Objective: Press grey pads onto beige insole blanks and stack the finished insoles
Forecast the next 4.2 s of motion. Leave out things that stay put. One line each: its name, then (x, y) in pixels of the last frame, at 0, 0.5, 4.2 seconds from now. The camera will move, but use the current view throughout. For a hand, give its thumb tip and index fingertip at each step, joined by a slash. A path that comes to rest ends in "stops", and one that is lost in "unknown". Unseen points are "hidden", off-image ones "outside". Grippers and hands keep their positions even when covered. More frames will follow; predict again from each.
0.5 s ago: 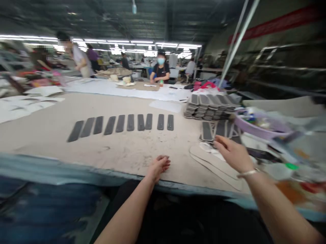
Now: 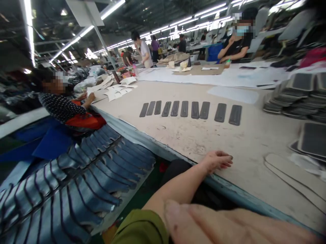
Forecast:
dark grey pad: (144, 110) (144, 110) (254, 193)
left hand: (232, 159)/(230, 159) (229, 154)/(228, 155) (219, 164)/(213, 164)

